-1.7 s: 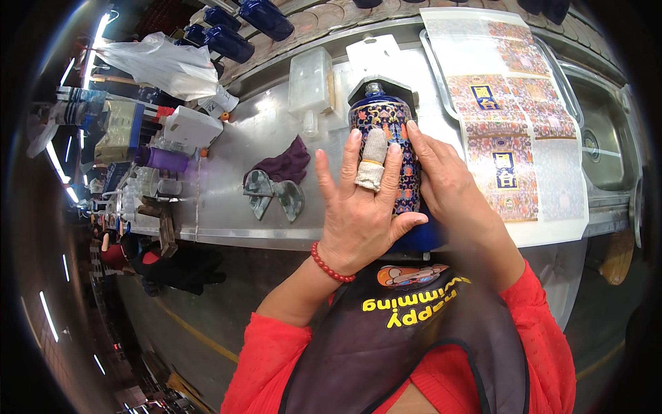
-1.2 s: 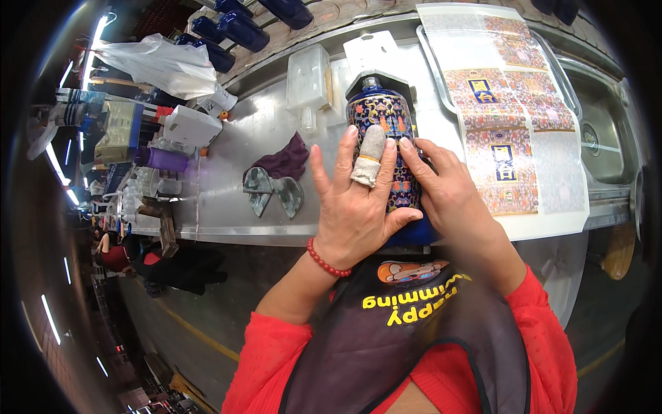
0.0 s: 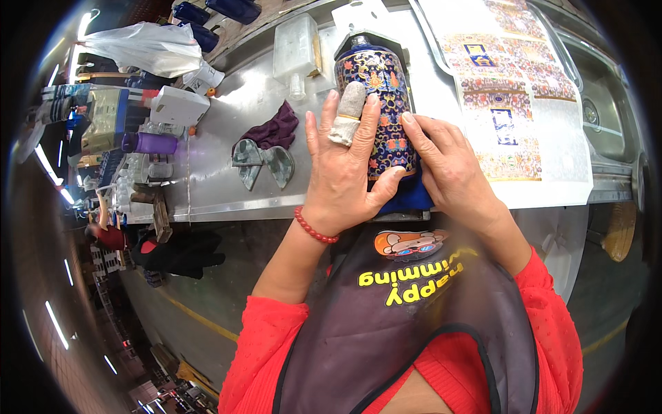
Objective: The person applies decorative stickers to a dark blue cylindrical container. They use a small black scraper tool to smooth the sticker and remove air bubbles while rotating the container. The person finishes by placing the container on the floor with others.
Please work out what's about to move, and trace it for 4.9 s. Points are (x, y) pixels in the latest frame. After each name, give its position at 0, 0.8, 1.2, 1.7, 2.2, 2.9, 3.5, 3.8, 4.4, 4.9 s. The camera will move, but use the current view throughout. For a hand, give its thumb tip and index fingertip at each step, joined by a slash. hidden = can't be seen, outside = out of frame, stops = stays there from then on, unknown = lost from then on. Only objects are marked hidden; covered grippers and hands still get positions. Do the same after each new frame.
left hand: (398, 172)/(377, 98) (386, 200)/(378, 166) (380, 198)/(378, 170) (372, 200)/(372, 175) (403, 196)/(377, 132) (410, 146)/(369, 70) (408, 139)/(355, 61) (414, 139)/(362, 60) (406, 127)/(354, 52) (414, 124)/(360, 48)
right hand: (430, 160)/(403, 117) (422, 187)/(402, 154) (427, 187)/(401, 166) (425, 186)/(404, 173) (443, 154)/(425, 127) (402, 147)/(404, 94) (399, 151)/(402, 94) (400, 150)/(401, 94) (395, 155)/(399, 95) (395, 155)/(399, 94)

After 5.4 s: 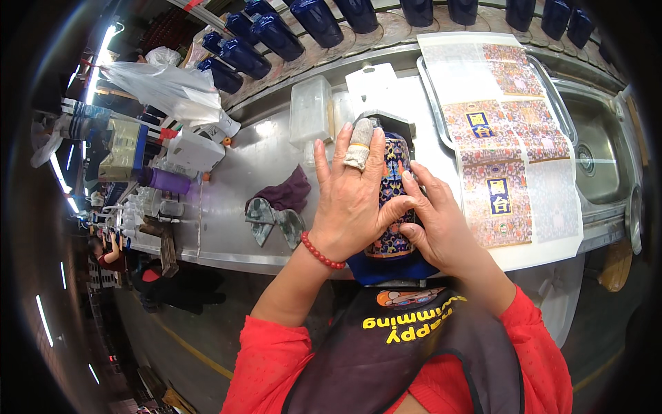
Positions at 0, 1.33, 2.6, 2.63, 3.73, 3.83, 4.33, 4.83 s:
small black scraper: hidden hidden (419, 144) (421, 151) (434, 202) (433, 202) (431, 203) (393, 245)
left hand: (418, 207)/(376, 130) (417, 242)/(390, 169) (397, 253)/(353, 200) (397, 253)/(353, 200) (408, 271)/(388, 205) (408, 272)/(388, 204) (410, 268)/(386, 202) (395, 273)/(353, 203)

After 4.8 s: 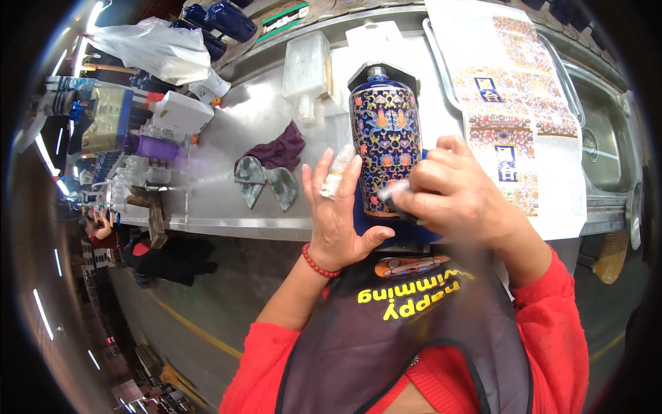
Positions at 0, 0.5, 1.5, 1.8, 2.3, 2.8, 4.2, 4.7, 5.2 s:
small black scraper: (398, 204) (417, 187) (441, 190) (440, 190) (441, 190) (424, 187) (406, 232) (412, 232) (444, 205)
left hand: (399, 237)/(354, 157) (400, 216)/(370, 157) (383, 210)/(398, 200) (389, 217)/(403, 208) (383, 211)/(399, 201) (385, 210)/(358, 163) (402, 211)/(376, 142) (404, 214)/(378, 153) (398, 232)/(404, 216)
right hand: (413, 203)/(398, 199) (436, 207)/(426, 196) (433, 196)/(434, 186) (432, 196)/(433, 184) (433, 195)/(435, 182) (421, 195)/(422, 174) (422, 243)/(406, 234) (426, 240)/(415, 226) (433, 214)/(436, 191)

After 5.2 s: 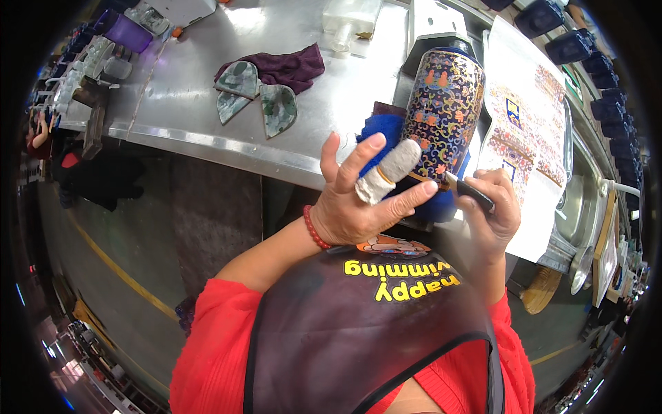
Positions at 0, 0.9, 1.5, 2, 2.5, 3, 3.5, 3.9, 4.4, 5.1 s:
small black scraper: (469, 193) (474, 188) (473, 188) (477, 187) (476, 189) (477, 189) (493, 193) (465, 198) (465, 200) (480, 203)
left hand: (406, 202)/(426, 188) (406, 203)/(420, 177) (395, 203)/(407, 175) (390, 190)/(412, 173) (388, 193)/(407, 176) (401, 183)/(402, 138) (415, 177)/(403, 114) (417, 175)/(406, 114) (419, 177)/(408, 116) (426, 216)/(449, 185)
right hand: (452, 197)/(467, 177) (458, 191)/(471, 175) (460, 190)/(469, 173) (460, 188)/(475, 172) (461, 189)/(474, 175) (461, 191)/(475, 177) (483, 192)/(493, 167) (440, 204)/(427, 180) (445, 204)/(429, 179) (472, 196)/(487, 179)

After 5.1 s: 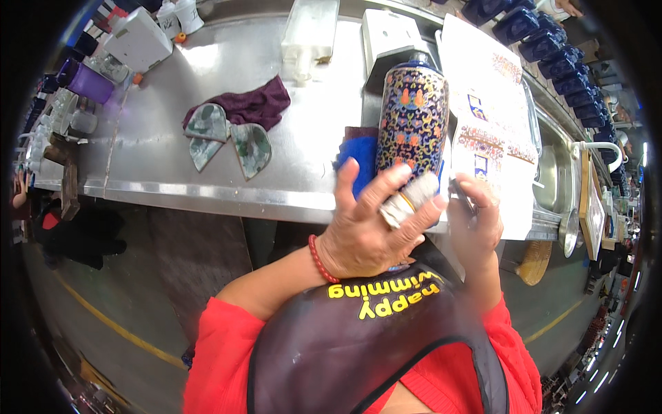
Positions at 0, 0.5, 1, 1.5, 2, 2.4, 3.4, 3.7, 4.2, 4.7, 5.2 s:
small black scraper: (461, 203) (462, 108) (471, 92) (479, 79) (459, 88) (451, 94) (423, 220) (419, 225) hidden hidden hidden
left hand: (414, 227)/(430, 195) (389, 223)/(413, 212) (395, 204)/(400, 162) (401, 211)/(401, 153) (403, 206)/(412, 154) (415, 211)/(401, 130) (417, 94)/(430, 59) (410, 144)/(407, 83) (392, 200)/(390, 146) (371, 197)/(395, 182) (368, 194)/(396, 184)
right hand: (452, 197)/(464, 179) (441, 109)/(447, 94) (422, 82)/(431, 76) (469, 71)/(471, 60) (453, 81)/(456, 72) (445, 85)/(443, 81) (436, 221)/(432, 215) (429, 231)/(429, 225) (438, 203)/(436, 179) (425, 214)/(416, 195) (423, 214)/(413, 197)

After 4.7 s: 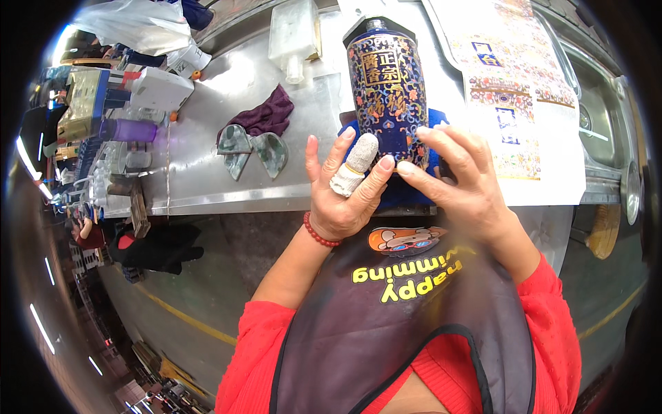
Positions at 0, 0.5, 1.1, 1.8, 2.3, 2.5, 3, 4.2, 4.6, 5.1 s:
left hand: (377, 177)/(391, 158) (374, 174)/(393, 159) (378, 180)/(401, 169) (382, 195)/(390, 171) (378, 200)/(380, 173) (390, 192)/(377, 149) (397, 147)/(388, 80) (388, 180)/(388, 149) (378, 174)/(391, 154) (381, 180)/(399, 164)
right hand: (435, 185)/(412, 167) (431, 186)/(410, 170) (442, 174)/(424, 160) (439, 172)/(416, 156) (443, 165)/(426, 156) (443, 161)/(424, 148) (437, 118)/(424, 83) (435, 182)/(411, 162) (434, 183)/(411, 165) (448, 169)/(428, 157)

